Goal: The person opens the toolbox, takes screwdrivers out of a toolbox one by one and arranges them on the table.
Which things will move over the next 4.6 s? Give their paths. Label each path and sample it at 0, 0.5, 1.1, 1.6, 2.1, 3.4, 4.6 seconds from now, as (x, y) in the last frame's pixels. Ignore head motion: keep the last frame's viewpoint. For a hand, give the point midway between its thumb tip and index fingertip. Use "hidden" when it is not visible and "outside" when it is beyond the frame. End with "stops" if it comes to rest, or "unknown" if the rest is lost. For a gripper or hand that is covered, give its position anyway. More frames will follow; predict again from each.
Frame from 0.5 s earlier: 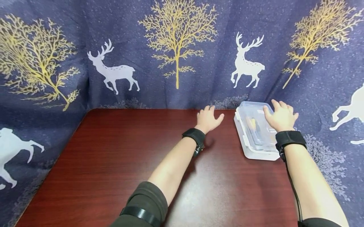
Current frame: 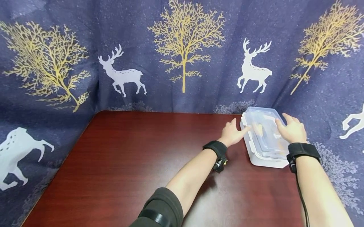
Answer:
white toolbox with clear lid: (266, 137) (268, 137) (267, 136) (260, 136) (244, 135) (201, 139) (185, 142)
left hand: (242, 122) (252, 125) (257, 132) (251, 132) (234, 132) (189, 136) (170, 140)
right hand: (281, 115) (283, 124) (281, 125) (272, 125) (257, 123) (214, 128) (197, 130)

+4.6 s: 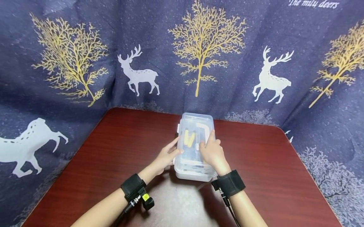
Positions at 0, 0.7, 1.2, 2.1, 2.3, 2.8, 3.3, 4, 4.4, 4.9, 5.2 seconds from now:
left hand: (180, 143) (201, 173) (216, 175) (209, 171) (209, 172) (212, 172) (214, 162) (181, 137) (187, 142) stops
right hand: (208, 136) (206, 113) (191, 117) (199, 118) (199, 118) (198, 118) (203, 112) (216, 139) (213, 146) (216, 145) (220, 146)

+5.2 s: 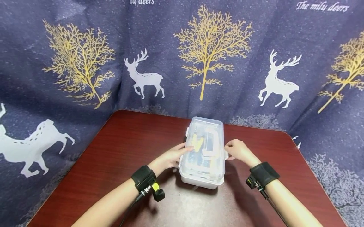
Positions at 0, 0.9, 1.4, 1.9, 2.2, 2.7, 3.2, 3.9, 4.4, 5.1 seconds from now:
left hand: (191, 146) (191, 146) (192, 146) (203, 130) (218, 133) (223, 135) (221, 133) (208, 130) (196, 125) (178, 124)

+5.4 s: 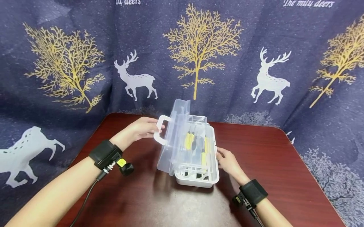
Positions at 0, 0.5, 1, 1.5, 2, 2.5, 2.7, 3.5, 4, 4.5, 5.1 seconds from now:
white toolbox with clear lid: (193, 151) (191, 152) (189, 152) (187, 152) stops
left hand: (159, 127) (144, 132) (140, 142) (138, 150) (140, 144) (140, 152) (140, 152) (138, 139) (139, 146) stops
right hand: (215, 151) (216, 151) (216, 150) (216, 150) (216, 150) (216, 150) (216, 150) (215, 150) (215, 150) (206, 132) (185, 140)

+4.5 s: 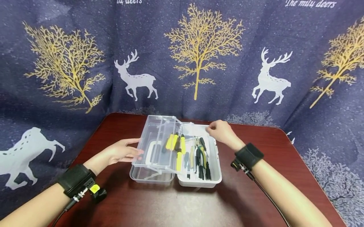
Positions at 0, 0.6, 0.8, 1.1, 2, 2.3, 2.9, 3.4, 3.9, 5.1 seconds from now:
yellow-handled screwdriver: (183, 142) (183, 142) (183, 142) (183, 142) (184, 143) (184, 143) (182, 137) (184, 137) (193, 137) (216, 140)
right hand: (208, 133) (186, 140) (186, 140) (185, 140) (185, 141) (185, 141) (184, 135) (187, 135) (196, 136) (218, 141)

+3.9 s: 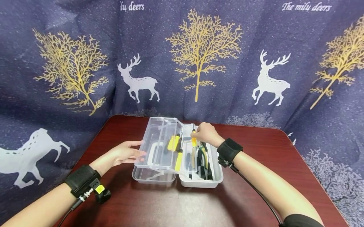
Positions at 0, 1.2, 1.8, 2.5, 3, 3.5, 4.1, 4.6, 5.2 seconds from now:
yellow-handled screwdriver: (194, 137) (217, 141) (227, 143) (233, 146) (234, 151) (232, 157) (231, 159) stops
right hand: (197, 136) (219, 141) (228, 145) (234, 148) (236, 153) (233, 158) (232, 159) (230, 162) (233, 149)

